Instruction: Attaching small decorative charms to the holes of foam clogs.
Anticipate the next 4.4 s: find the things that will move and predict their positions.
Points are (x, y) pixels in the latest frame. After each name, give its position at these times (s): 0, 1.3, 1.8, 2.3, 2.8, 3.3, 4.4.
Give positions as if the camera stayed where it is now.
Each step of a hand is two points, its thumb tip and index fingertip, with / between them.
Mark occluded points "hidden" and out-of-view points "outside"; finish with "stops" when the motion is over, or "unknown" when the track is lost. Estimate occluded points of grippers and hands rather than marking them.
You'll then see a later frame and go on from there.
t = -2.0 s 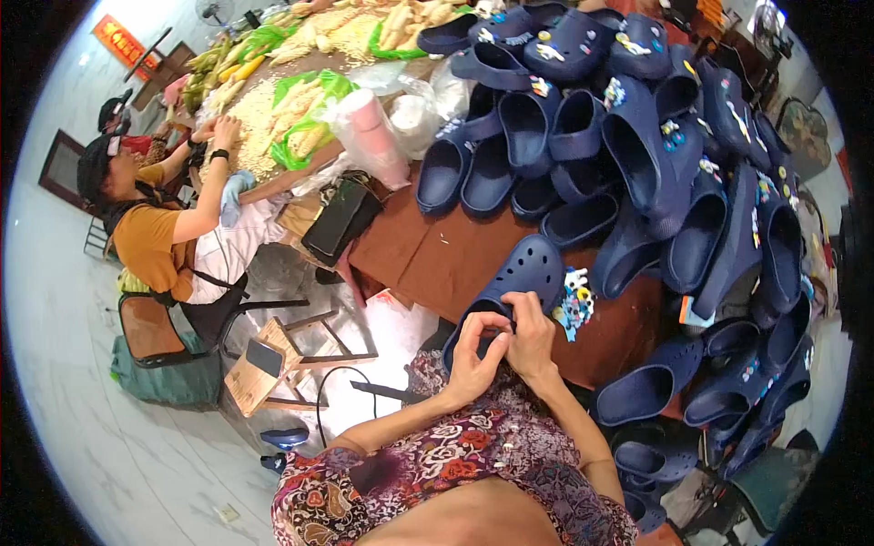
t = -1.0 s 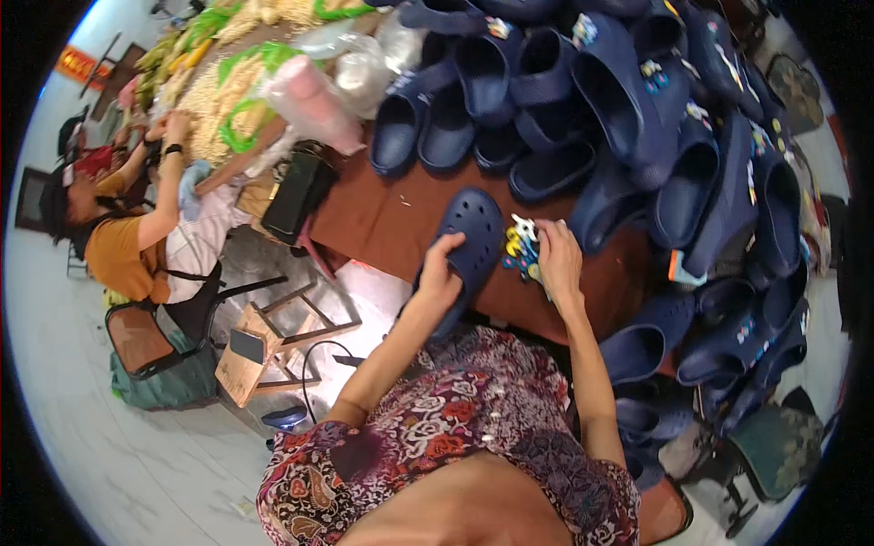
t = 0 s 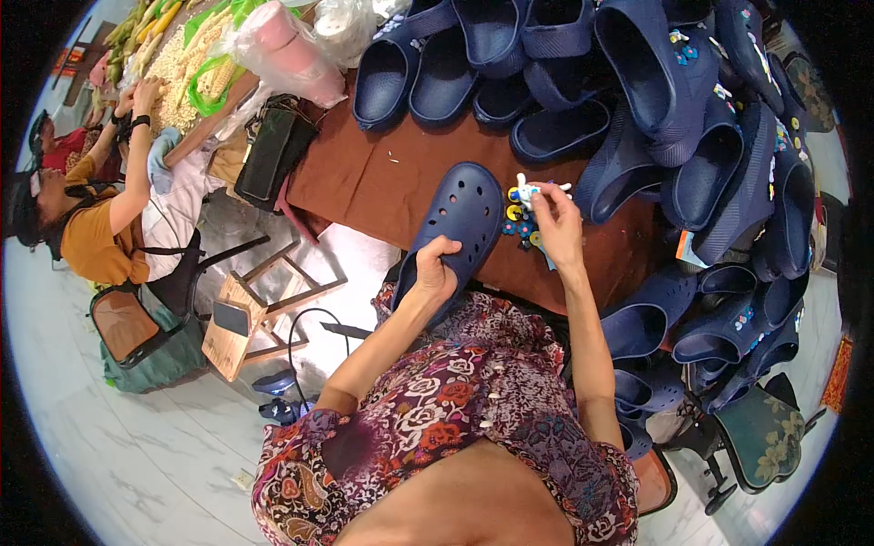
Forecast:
navy foam clog: (453, 236) (441, 248) (442, 257) (443, 266) (444, 267) (449, 268) (458, 269)
white and blue cartoon charm: (526, 191) (500, 226) (510, 230) (521, 246) (519, 252) (512, 251) (495, 238)
left hand: (453, 243)/(466, 215) (470, 283)/(476, 254) unknown
right hand: (535, 193)/(528, 187) (506, 228)/(513, 221) (513, 234)/(518, 232) (522, 249)/(532, 236) (522, 252)/(535, 245) (513, 248)/(519, 215) (501, 248)/(508, 215)

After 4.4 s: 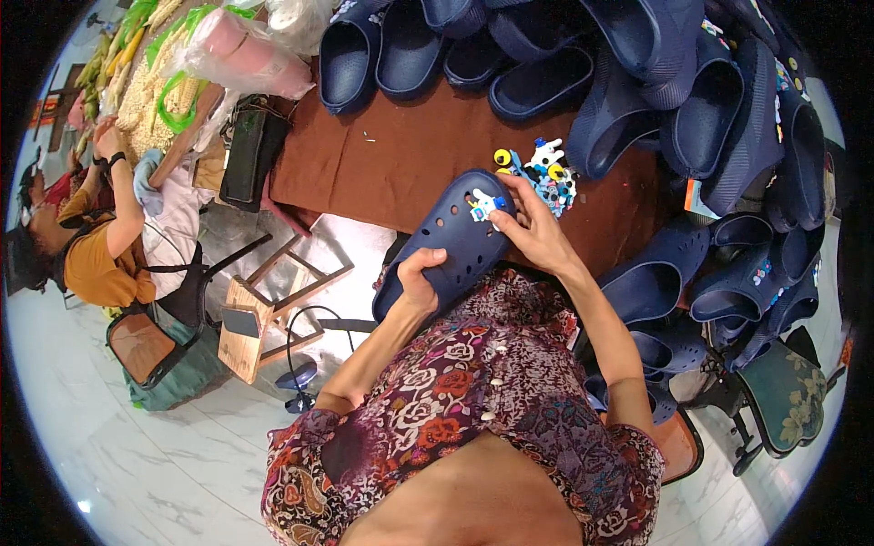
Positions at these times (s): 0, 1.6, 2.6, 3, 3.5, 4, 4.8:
navy foam clog: (448, 243) (433, 252) (444, 236) stops
yellow ring charm: (556, 172) (556, 172) (554, 172) (553, 169) (549, 169) (545, 198) (487, 223)
left hand: (441, 255)/(465, 216) (436, 263)/(453, 226) (432, 236)/(450, 214) (441, 234)/(453, 218) stops
right hand: (491, 216)/(496, 180) (485, 225)/(482, 211) (562, 186)/(561, 168) (556, 184)/(560, 168) (553, 182)/(556, 171) (547, 206)/(548, 196) (498, 223)/(499, 214)

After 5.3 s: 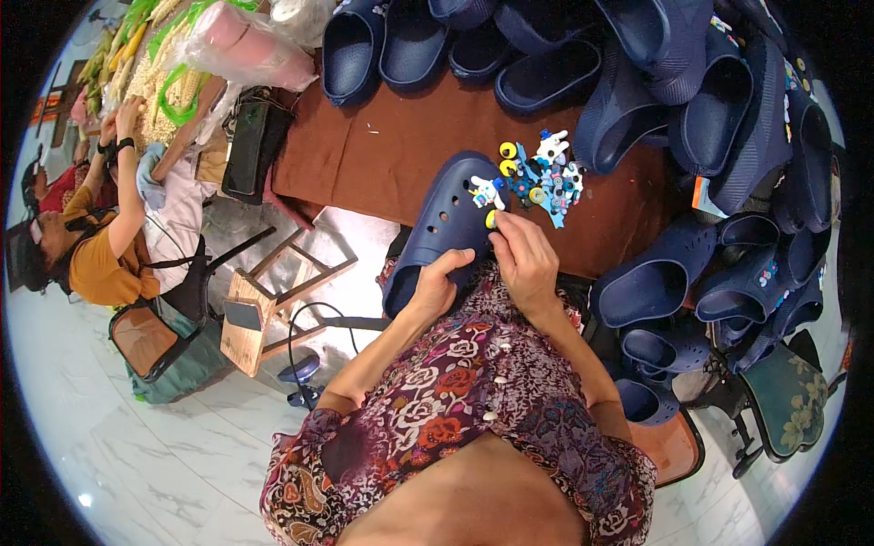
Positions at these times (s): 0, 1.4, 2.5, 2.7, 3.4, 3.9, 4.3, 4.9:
white and blue cartoon charm: (486, 191) (482, 184) (477, 184) (481, 186) (490, 193) (503, 201) hidden hidden
yellow ring charm: (492, 218) (487, 212) (481, 212) (484, 214) (489, 220) (497, 227) (512, 235) (515, 242)
yellow ring charm: (508, 168) (508, 168) (508, 168) (508, 168) (512, 169) (535, 169) (504, 208) (518, 216)
left hand: (467, 255)/(472, 236) (445, 239)/(464, 211) (438, 224)/(449, 210) (440, 224)/(449, 211) (447, 229)/(452, 216) (462, 233)/(463, 212) (490, 240)/(492, 214) (496, 240)/(500, 218)
right hand: (497, 233)/(500, 219) (482, 220)/(511, 180) (511, 175)/(514, 163) (510, 172)/(515, 158) (516, 185)/(516, 168) (542, 171)/(539, 163) (513, 207)/(511, 194) (525, 213)/(527, 201)

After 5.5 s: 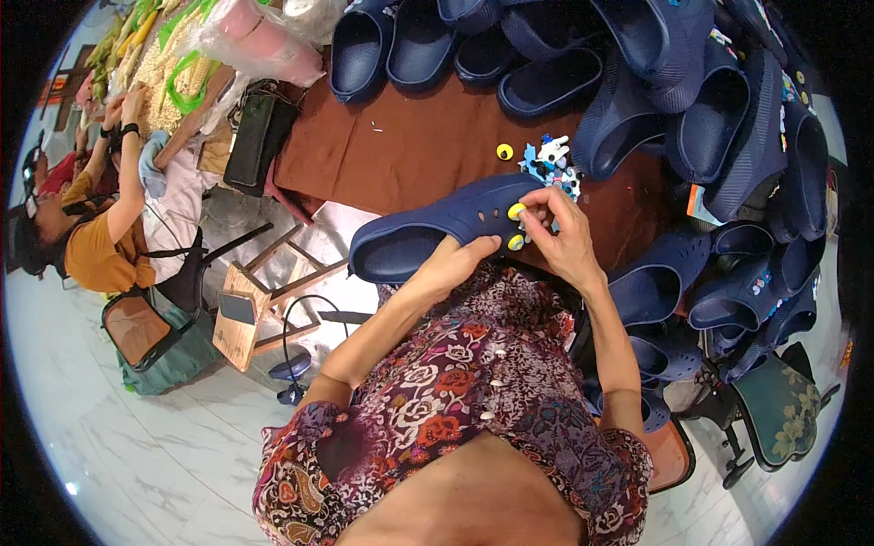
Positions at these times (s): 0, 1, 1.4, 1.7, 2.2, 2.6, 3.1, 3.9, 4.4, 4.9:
white and blue cartoon charm: hidden (485, 201) (476, 193) (483, 194) (484, 190) (494, 195) (503, 205) hidden hidden hidden
yellow ring charm: (516, 242) (481, 228) (474, 219) (481, 220) (484, 218) (493, 222) (505, 225) (513, 237) (512, 243) (514, 245)
yellow ring charm: (516, 212) (530, 172) (515, 165) stops
blue flower charm: hidden (524, 193) (524, 193) (524, 193) (526, 192) (547, 189) (501, 189) (500, 209) (507, 217) (506, 217)
left hand: (499, 241)/(507, 219) (441, 228)/(448, 215) (431, 220)/(439, 209) (440, 222)/(450, 209) (445, 222)/(453, 209) (454, 224)/(464, 212) (472, 230)/(477, 213) (490, 245)/(493, 221) (492, 253)/(492, 224) (488, 253)/(490, 225)
right hand: (523, 213)/(528, 204) (536, 174)/(540, 167) (535, 168)/(537, 159) (536, 200)/(538, 191) (527, 199)/(533, 188) (553, 194)/(544, 189) (511, 201)/(509, 186) (509, 219)/(510, 207) (513, 221)/(529, 167) (506, 223)/(514, 173)

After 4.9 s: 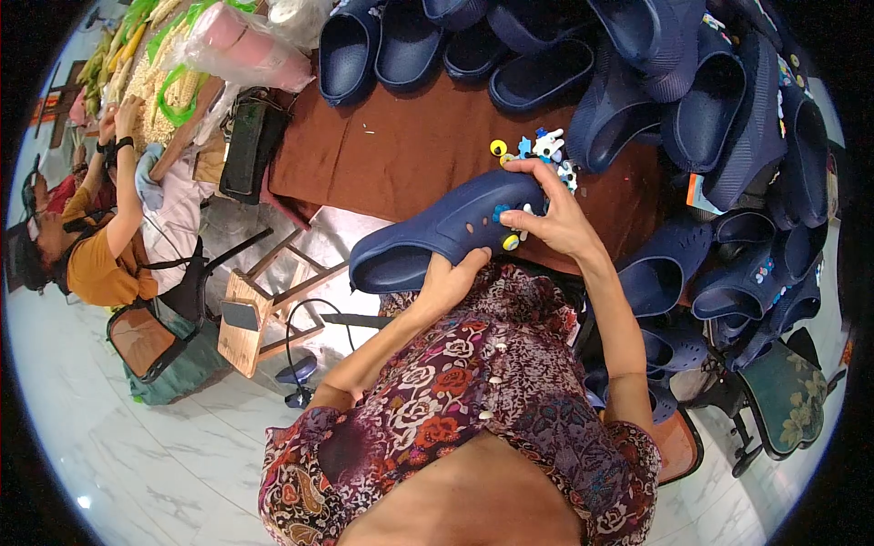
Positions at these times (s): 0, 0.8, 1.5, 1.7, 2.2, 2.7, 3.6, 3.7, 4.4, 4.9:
navy foam clog: (448, 232) (432, 223) (444, 216) (450, 212) (453, 213) (452, 214) (453, 214) (453, 213) (456, 212) (439, 215)
white and blue cartoon charm: hidden (468, 189) (481, 181) (484, 175) (483, 168) (485, 167) (494, 182) (494, 179) (480, 170) (460, 169)
yellow ring charm: (511, 242) (468, 216) (483, 208) (488, 200) (490, 194) (491, 193) (498, 207) (498, 206) (487, 195) (471, 193)
yellow ring charm: (532, 195) (532, 195) (534, 197) (537, 200) (497, 218) (490, 221) (493, 231) (493, 229) (489, 222) (477, 219)
blue flower charm: (501, 214) (437, 188) (449, 183) (453, 179) (450, 175) (453, 175) (461, 189) (461, 186) (446, 180) (429, 183)
left hand: (485, 251)/(486, 223) (428, 224)/(436, 210) (444, 224)/(450, 205) (452, 222)/(458, 203) (471, 230)/(468, 207) (481, 234)/(470, 209) (489, 239)/(476, 218) (488, 239)/(476, 217) (483, 234)/(469, 210) (464, 236)/(451, 216)
right hand: (502, 220)/(508, 169) (568, 195)/(567, 181) (541, 206)/(543, 189) (539, 211)/(545, 196) (498, 230)/(505, 214) (495, 234)/(496, 212) (497, 233)/(509, 216) (496, 233)/(512, 210) (492, 223)/(512, 187) (478, 229)/(486, 215)

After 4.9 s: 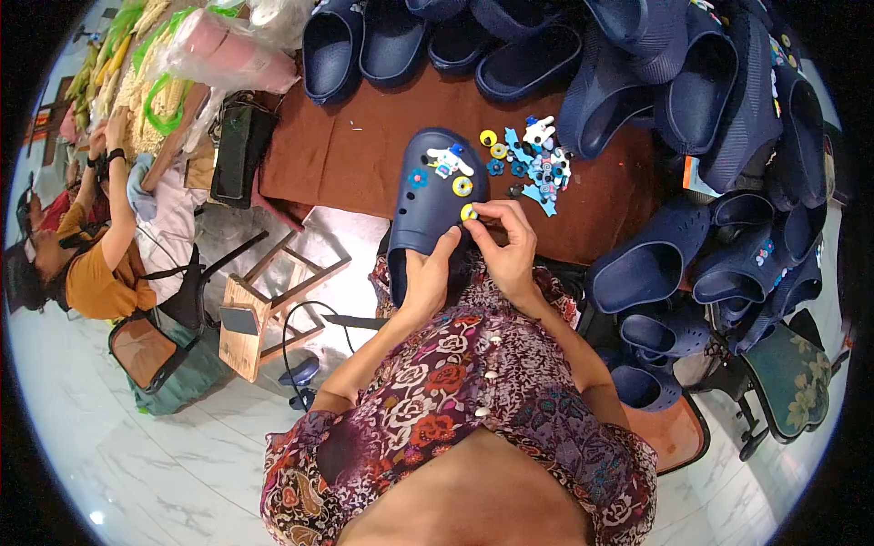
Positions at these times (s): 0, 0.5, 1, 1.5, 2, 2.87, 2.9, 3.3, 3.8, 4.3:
navy foam clog: (430, 209) (433, 205) (441, 198) (442, 197) (443, 196) (445, 197) (443, 197) (448, 197) stops
white and blue cartoon charm: (449, 161) (441, 149) (451, 139) (450, 139) (451, 139) (455, 138) (454, 138) (461, 140) (468, 147) (468, 152)
yellow ring charm: (462, 186) (455, 173) (467, 162) (466, 161) (465, 161) (469, 160) (468, 161) (475, 163) (481, 172) (480, 175)
yellow ring charm: (468, 212) (464, 199) (476, 188) (476, 187) (477, 187) (479, 186) (479, 186) (484, 190) (488, 199) (487, 202)
blue flower charm: (418, 177) (411, 166) (422, 158) (420, 159) (422, 159) (426, 157) (425, 157) (431, 158) (437, 165) (436, 167)
small light blue charm: hidden hidden hidden hidden hidden (571, 186) (571, 186) (494, 207) (482, 211) (477, 216)
left hand: (456, 229)/(443, 210) (448, 221)/(437, 195) (458, 225)/(453, 201) (462, 225)/(458, 202) (464, 226)/(457, 200) (464, 220)/(460, 211) stops
right hand: (470, 221)/(477, 207) (542, 206)/(540, 196) (550, 197)/(560, 188) (554, 196)/(560, 193) (556, 199)/(559, 192) (567, 189)/(576, 184) (569, 189)/(577, 184) (499, 209)/(495, 198) (485, 211)/(493, 209) (478, 214)/(494, 207)

